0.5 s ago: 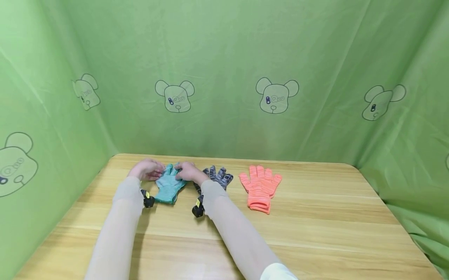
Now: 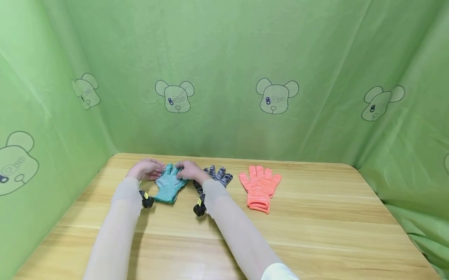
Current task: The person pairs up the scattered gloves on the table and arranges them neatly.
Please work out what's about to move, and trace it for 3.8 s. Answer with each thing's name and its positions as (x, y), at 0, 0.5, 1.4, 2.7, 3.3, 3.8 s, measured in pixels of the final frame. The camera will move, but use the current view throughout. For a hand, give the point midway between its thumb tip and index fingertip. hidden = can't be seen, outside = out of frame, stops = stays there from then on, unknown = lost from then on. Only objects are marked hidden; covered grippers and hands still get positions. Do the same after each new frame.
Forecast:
left hand: (177, 167) (175, 163) (175, 160) (187, 152) (192, 152) (195, 157)
right hand: (188, 170) (193, 165) (210, 155) (240, 161) (258, 165) (271, 166)

